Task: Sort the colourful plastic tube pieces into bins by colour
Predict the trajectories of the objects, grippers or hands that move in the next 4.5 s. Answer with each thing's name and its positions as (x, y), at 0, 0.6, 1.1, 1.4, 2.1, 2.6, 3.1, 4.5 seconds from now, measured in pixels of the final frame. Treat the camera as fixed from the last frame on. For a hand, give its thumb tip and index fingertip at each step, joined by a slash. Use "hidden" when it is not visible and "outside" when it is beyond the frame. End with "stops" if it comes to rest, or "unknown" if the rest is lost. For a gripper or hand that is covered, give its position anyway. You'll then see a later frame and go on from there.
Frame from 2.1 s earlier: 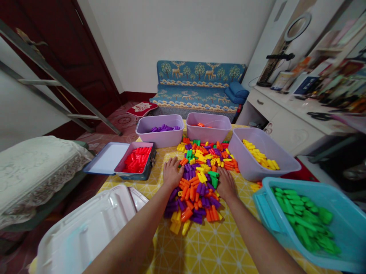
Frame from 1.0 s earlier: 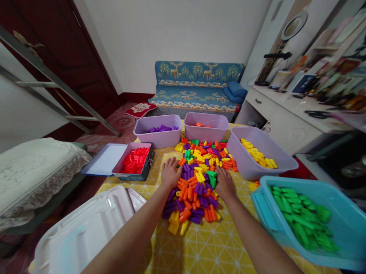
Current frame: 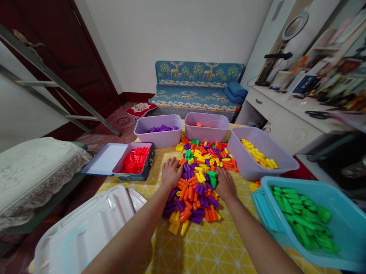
yellow plastic tube piece: hidden hidden (210, 164) (210, 166) (230, 156) (248, 146) hidden hidden
right hand: (215, 177)/(215, 169) (214, 177)/(212, 163) (214, 174)/(213, 166) (215, 176)/(212, 170) (217, 173)/(208, 166) (247, 148)/(245, 148) (237, 157)/(234, 154) (221, 176)/(220, 167)

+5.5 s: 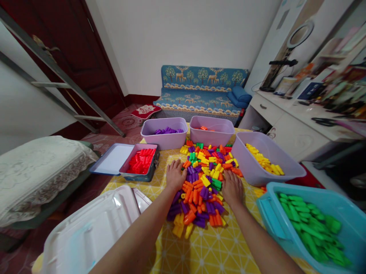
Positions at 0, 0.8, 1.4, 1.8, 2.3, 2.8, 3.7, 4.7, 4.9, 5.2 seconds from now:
right hand: (225, 180)/(224, 171) (225, 180)/(225, 171) (225, 180)/(225, 171) (225, 180)/(225, 171) (225, 180)/(225, 171) (225, 180)/(225, 172) (225, 180)/(224, 172) (225, 178)/(226, 171) (222, 179)/(219, 173) (216, 185)/(216, 181)

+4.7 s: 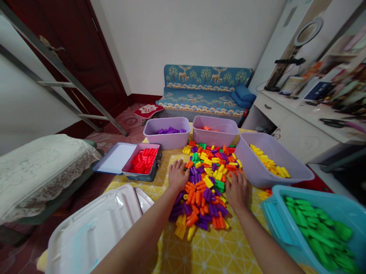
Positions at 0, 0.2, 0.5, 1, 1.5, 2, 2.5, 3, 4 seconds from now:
green plastic tube piece: (220, 185) (220, 185) (220, 186) (227, 198) (226, 197) (225, 192) (260, 178) hidden hidden
right hand: (228, 180)/(229, 172) (225, 180)/(222, 174) (219, 186)/(219, 183) (228, 188)/(229, 192) (231, 191)/(230, 190) (229, 191)/(228, 190) (268, 180)/(269, 180) (247, 187)/(238, 180) (232, 195)/(231, 187)

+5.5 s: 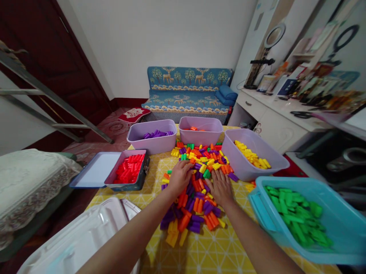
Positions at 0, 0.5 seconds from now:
left hand: (191, 170)/(194, 166) (203, 175)/(207, 173)

